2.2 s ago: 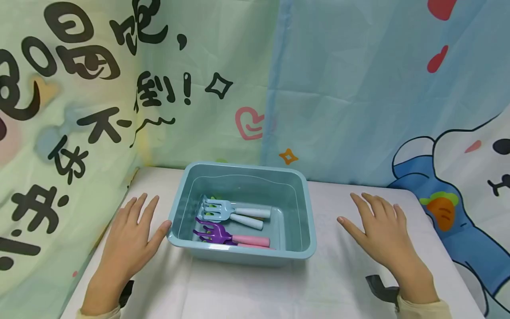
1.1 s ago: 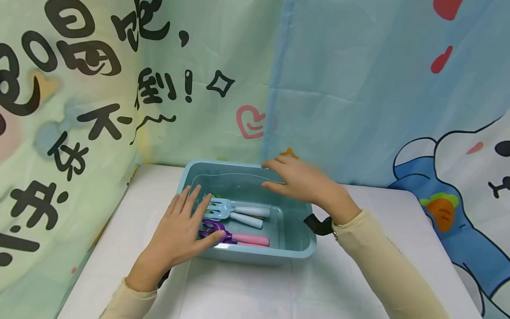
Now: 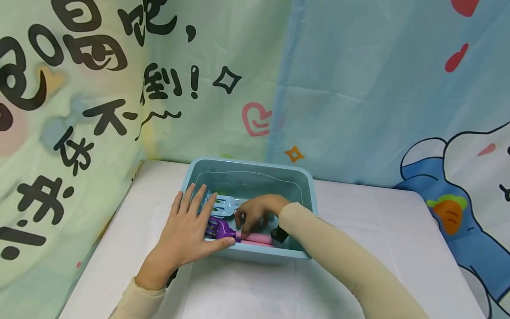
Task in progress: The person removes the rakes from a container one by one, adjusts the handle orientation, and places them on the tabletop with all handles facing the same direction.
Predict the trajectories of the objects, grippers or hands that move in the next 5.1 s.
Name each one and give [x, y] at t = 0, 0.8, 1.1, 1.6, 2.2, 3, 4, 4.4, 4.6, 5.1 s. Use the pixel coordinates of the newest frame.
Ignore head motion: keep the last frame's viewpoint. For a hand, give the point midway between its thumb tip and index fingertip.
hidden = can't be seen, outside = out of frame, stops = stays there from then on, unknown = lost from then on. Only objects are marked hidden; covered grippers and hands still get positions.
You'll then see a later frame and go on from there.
purple rake with pink handle: [237, 236] [238, 235] [239, 235] [240, 229] [246, 213] [282, 185] [349, 191] [344, 200] [340, 206] [336, 212]
right hand: [256, 228] [261, 233] [262, 233] [262, 228] [269, 213] [304, 191] [357, 196] [352, 203] [350, 209] [348, 213]

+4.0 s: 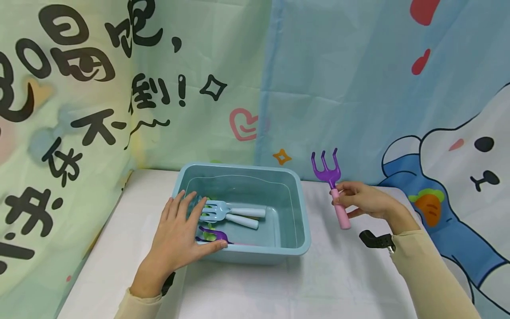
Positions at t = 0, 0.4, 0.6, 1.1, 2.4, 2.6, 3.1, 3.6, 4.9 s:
purple rake with pink handle: [333, 189] [329, 197] [326, 204] [323, 210] [322, 210] [322, 210] [316, 205] stops
right hand: [343, 194] [339, 201] [337, 207] [336, 211] [338, 210] [339, 207] [325, 179] [283, 178] [252, 238]

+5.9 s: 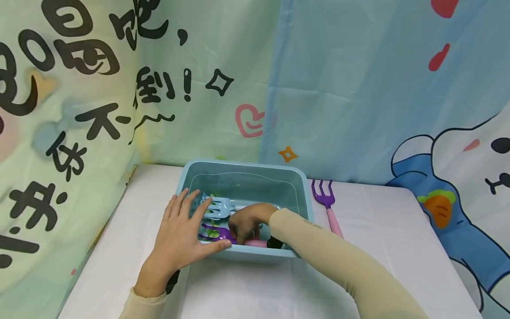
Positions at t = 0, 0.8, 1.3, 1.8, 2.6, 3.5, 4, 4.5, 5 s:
purple rake with pink handle: [235, 240] [234, 237] [236, 228] [247, 210] [288, 187] [358, 206] [359, 211] [354, 214] [355, 214]
right hand: [255, 238] [254, 234] [254, 225] [266, 211] [304, 189] [366, 203] [367, 208] stops

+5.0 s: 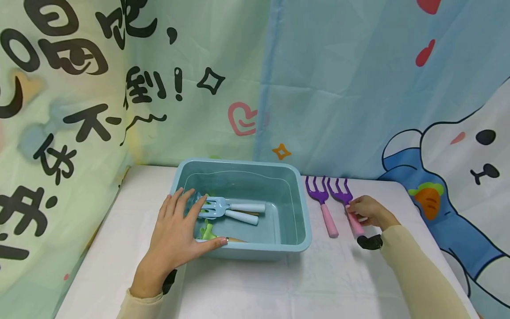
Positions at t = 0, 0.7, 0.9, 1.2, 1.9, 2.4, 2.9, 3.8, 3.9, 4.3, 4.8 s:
light blue rake: [231, 206] [231, 206] [231, 206] [231, 206] [231, 206] [230, 205] [230, 206] [233, 201] [235, 198] [251, 185] [290, 177]
right hand: [358, 204] [336, 172] [317, 167] [289, 171] [250, 194] [251, 205] [251, 207] [252, 201] [255, 199] [272, 187] [307, 180]

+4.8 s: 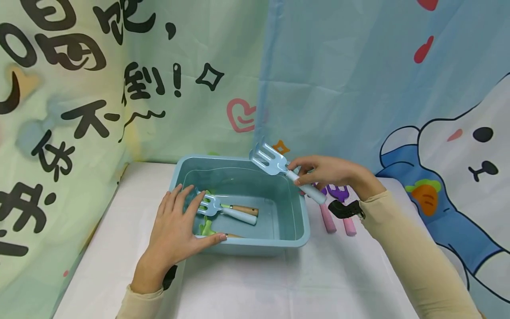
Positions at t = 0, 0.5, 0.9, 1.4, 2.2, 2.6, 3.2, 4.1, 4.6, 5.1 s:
light blue rake: [289, 174] [329, 181] [355, 193] [371, 204] [367, 203] [355, 198] stops
right hand: [305, 177] [342, 185] [365, 193] [378, 202] [376, 204] [380, 202] [338, 162] [253, 203] [241, 224] [249, 233]

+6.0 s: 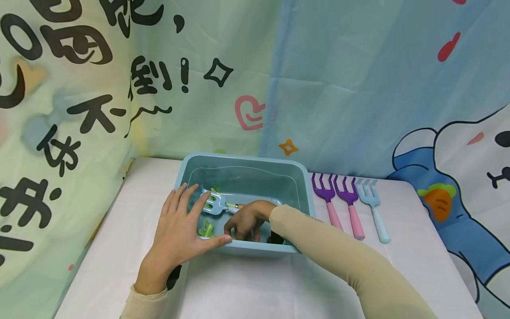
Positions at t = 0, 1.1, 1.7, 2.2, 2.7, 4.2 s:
green rake with wooden handle: [226, 235] [261, 197] [327, 201] [350, 235] [350, 262] [348, 268]
right hand: [252, 237] [281, 199] [340, 204] [360, 234] [360, 260] [331, 190]

